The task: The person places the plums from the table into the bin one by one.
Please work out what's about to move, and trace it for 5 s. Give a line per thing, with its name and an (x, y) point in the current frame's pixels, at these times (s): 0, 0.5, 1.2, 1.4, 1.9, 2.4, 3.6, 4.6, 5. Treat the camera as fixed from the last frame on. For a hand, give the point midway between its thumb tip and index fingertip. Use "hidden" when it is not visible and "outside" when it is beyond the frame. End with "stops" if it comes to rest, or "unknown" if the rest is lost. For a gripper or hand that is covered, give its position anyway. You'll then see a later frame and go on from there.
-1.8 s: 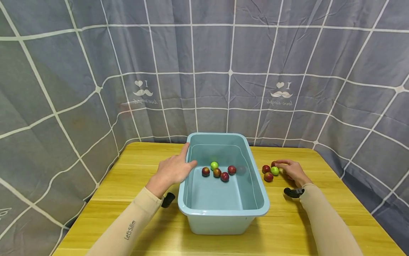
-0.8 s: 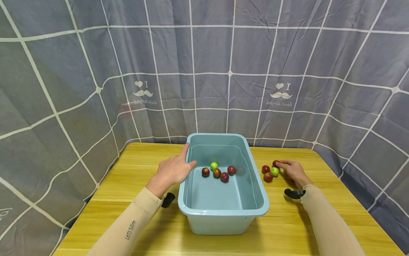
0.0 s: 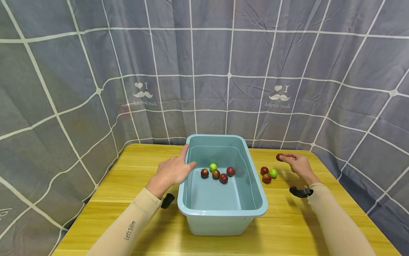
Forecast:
dark red plum: (279, 157) (277, 150) (269, 142) (264, 141) (252, 142) (241, 145) (218, 153) (198, 179) (198, 179)
right hand: (280, 157) (278, 150) (270, 142) (265, 141) (253, 141) (242, 145) (216, 156) (213, 158) (228, 156)

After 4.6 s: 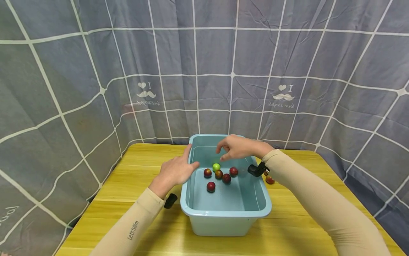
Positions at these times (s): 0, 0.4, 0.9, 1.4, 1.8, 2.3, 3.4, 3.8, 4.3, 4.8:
right hand: (216, 158) (231, 156) (248, 154) (264, 156) (271, 160) (275, 165) (277, 171) stops

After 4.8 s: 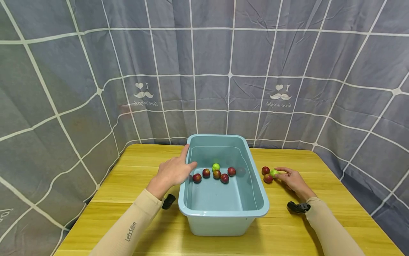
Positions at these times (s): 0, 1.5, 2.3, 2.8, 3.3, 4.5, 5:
green plum: (274, 174) (277, 173) (279, 163) (277, 156) (274, 150) (253, 144) (242, 145)
right hand: (273, 172) (277, 171) (279, 161) (276, 155) (272, 150) (251, 144) (238, 145)

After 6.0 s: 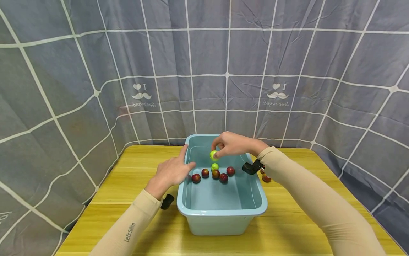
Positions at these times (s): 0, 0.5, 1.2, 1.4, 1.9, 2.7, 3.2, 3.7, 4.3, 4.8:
green plum: (214, 155) (212, 158) (209, 184) stops
right hand: (210, 156) (207, 158) (222, 153) (230, 152) (251, 152) (267, 163) (269, 171) (268, 174) stops

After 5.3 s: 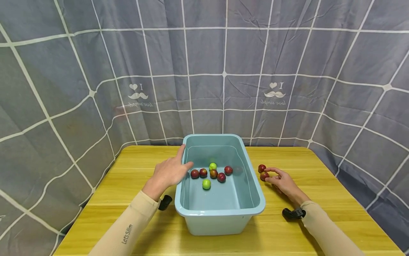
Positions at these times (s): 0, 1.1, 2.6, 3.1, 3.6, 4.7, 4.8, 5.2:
dark red plum: (264, 176) (264, 178) (263, 178) (262, 172) (261, 162) (257, 146) (256, 146) (251, 142)
right hand: (263, 175) (263, 177) (263, 177) (261, 171) (260, 161) (255, 146) (255, 145) (249, 142)

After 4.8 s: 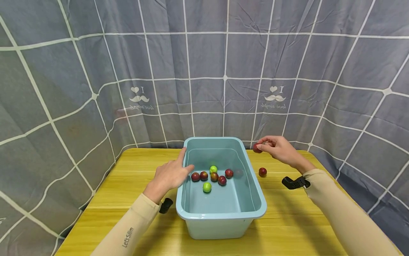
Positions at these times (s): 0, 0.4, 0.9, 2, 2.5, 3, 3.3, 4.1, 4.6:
dark red plum: (257, 148) (252, 145) (244, 143) (227, 150) (222, 159) (220, 169) (220, 189) stops
right hand: (256, 147) (250, 144) (241, 142) (222, 151) (217, 160) (215, 170) (217, 170) (230, 154) (246, 145)

